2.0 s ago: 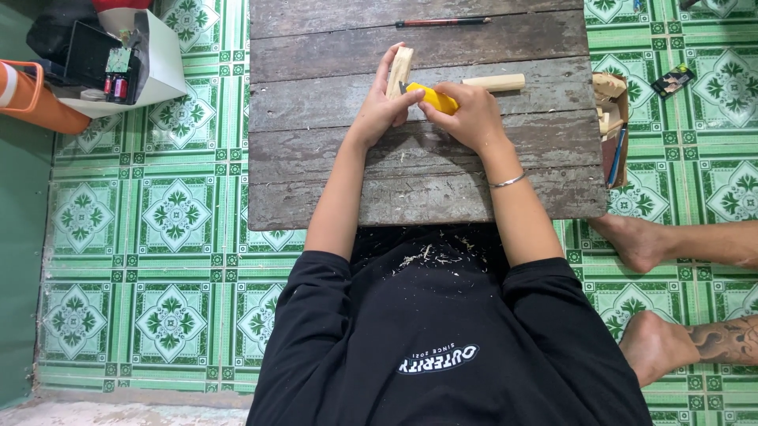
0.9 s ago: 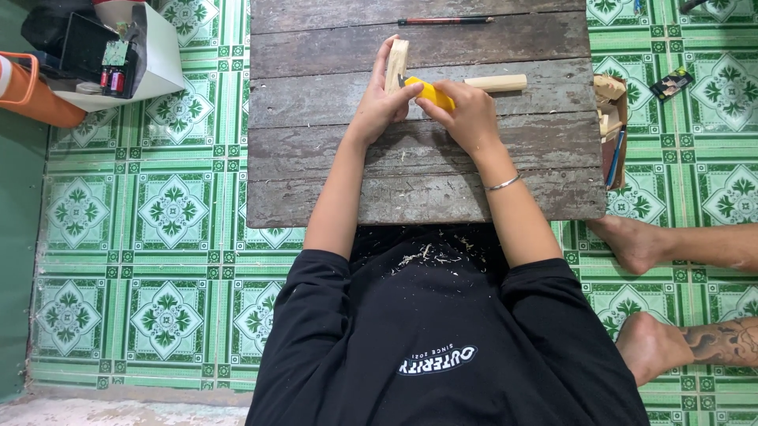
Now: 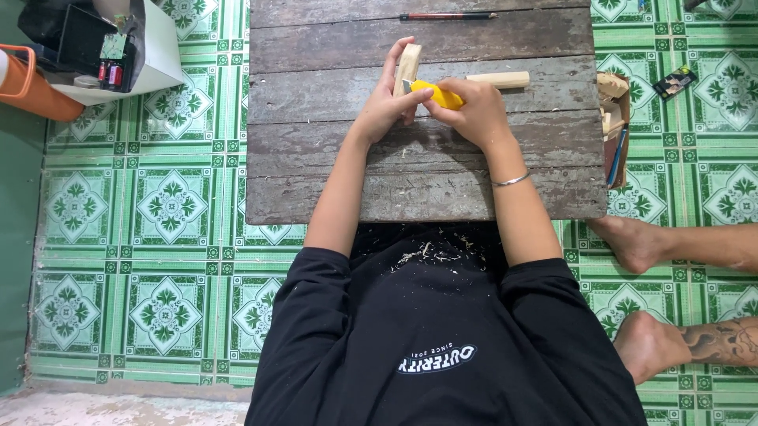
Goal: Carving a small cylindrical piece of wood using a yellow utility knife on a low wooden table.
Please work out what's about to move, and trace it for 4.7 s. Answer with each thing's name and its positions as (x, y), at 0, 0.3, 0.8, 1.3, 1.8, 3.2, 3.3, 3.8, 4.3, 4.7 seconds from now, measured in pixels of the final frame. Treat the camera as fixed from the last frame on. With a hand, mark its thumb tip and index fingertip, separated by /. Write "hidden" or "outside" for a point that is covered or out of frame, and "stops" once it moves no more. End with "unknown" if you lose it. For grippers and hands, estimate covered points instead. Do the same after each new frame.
yellow utility knife: (436, 95) (433, 93) (438, 95) (437, 90) (443, 94) (450, 87) (445, 89) (433, 79) (432, 90) (433, 87)
left hand: (429, 97)/(406, 34) (426, 92)/(400, 31) (429, 97)/(405, 30) (428, 91)/(403, 31) (433, 97)/(407, 26) (431, 91)/(419, 30) (431, 94)/(418, 31) (422, 74)/(396, 27) (423, 93)/(402, 33) (424, 86)/(399, 31)

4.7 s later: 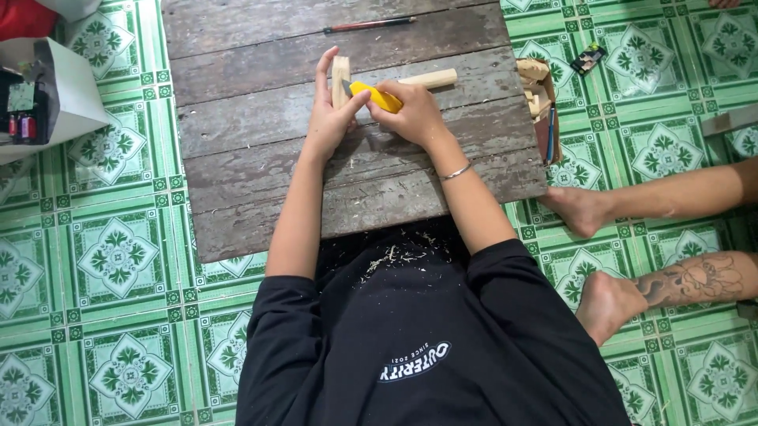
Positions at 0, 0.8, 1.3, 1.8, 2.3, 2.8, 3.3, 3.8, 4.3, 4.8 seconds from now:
left hand: (367, 97)/(332, 47) (370, 96)/(338, 51) (371, 100)/(338, 48) (371, 100)/(339, 48) (374, 106)/(340, 48) (373, 104)/(340, 47) (373, 103)/(340, 48) (374, 104)/(339, 48) (375, 101)/(339, 47) (378, 114)/(342, 48)

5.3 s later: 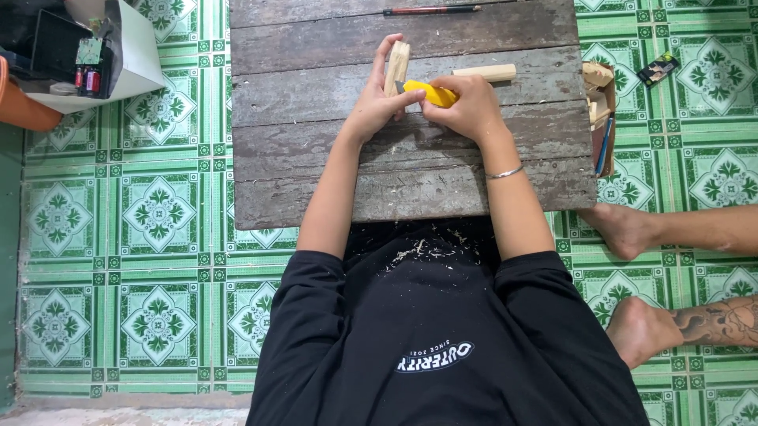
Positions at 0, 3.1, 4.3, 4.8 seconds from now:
yellow utility knife: (430, 93) outside (420, 90) (422, 90)
left hand: (423, 101)/(395, 31) (376, 44)/(397, 41) (422, 106)/(393, 24) (423, 110)/(395, 24)
right hand: (427, 104)/(430, 89) (529, 128)/(603, 200) (420, 97)/(432, 89) (421, 95)/(432, 85)

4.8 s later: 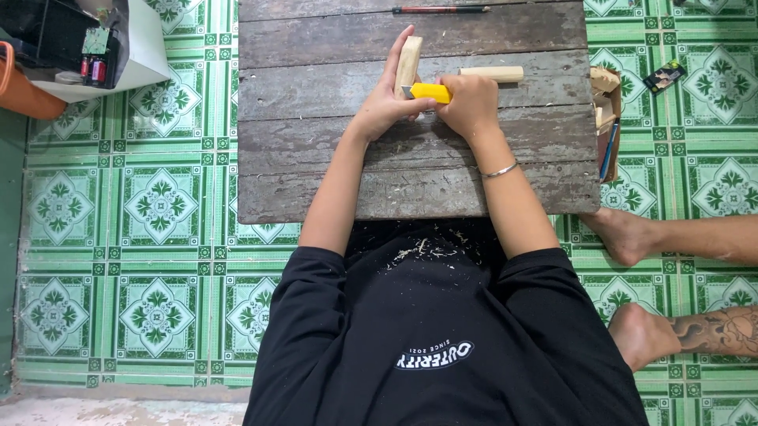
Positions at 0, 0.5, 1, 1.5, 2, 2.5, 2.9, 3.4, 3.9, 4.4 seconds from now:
yellow utility knife: (431, 92) (431, 92) (430, 86) (430, 88) (424, 87) (421, 85) (424, 75) (417, 103) (416, 102) (418, 94)
partly carved pale wood piece: (407, 66) (406, 66) (402, 65) (402, 66) (393, 64) (391, 60) (392, 59) (391, 68) stops
left hand: (432, 112)/(407, 25) (429, 106)/(407, 27) (429, 97)/(399, 27) (428, 99)/(402, 29) (418, 92)/(395, 27) (416, 88)/(389, 22) (419, 78)/(389, 23) (371, 51)/(392, 25) (356, 55)/(388, 24) (352, 55)/(391, 26)
right hand: (430, 97)/(441, 87) (434, 93)/(441, 88) (432, 91)/(446, 92) (436, 91)/(441, 81) (419, 95)/(423, 74) (416, 91)/(424, 72) (419, 82)/(428, 63) (410, 112)/(416, 96) (409, 108)/(415, 91) (411, 101)/(417, 83)

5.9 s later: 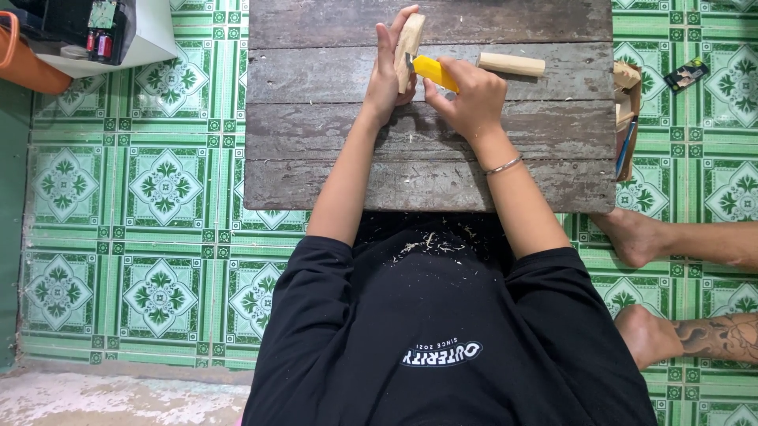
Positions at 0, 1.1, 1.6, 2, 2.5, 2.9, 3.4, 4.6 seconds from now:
yellow utility knife: (436, 73) (442, 79) (442, 76) (443, 73) (448, 72) (449, 75) (459, 61) (463, 57)
left hand: (377, 32)/(412, 4) (440, 86)/(417, 14) (438, 78)/(415, 16) (440, 70)/(411, 14) (443, 74)/(415, 12) (443, 78)/(423, 21) (444, 69)/(416, 18) (443, 70)/(420, 25)
right hand: (430, 77)/(438, 60) (438, 89)/(442, 68) (434, 82)/(442, 65) (434, 75)/(441, 62) (441, 82)/(445, 68) (442, 84)/(448, 67) (446, 68)/(456, 56) (455, 59)/(456, 55)

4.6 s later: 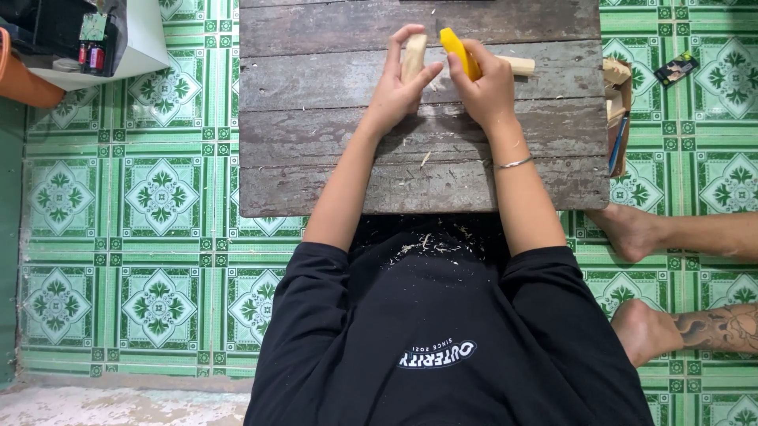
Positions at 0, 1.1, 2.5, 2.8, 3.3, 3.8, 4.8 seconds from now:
yellow utility knife: (458, 54) (451, 65) (455, 62) (446, 76) (447, 71) (446, 76) (447, 78)
left hand: (439, 67)/(415, 23) (439, 70)/(405, 12) (445, 77)/(423, 21) (439, 77)/(420, 20) (439, 67)/(419, 23) (438, 76)/(416, 16) (442, 72)/(427, 36)
right hand: (450, 57)/(451, 52) (442, 71)/(447, 62) (448, 70)/(453, 61) (441, 83)/(447, 70) (442, 76)/(448, 67) (440, 84)/(444, 71) (441, 84)/(444, 71)

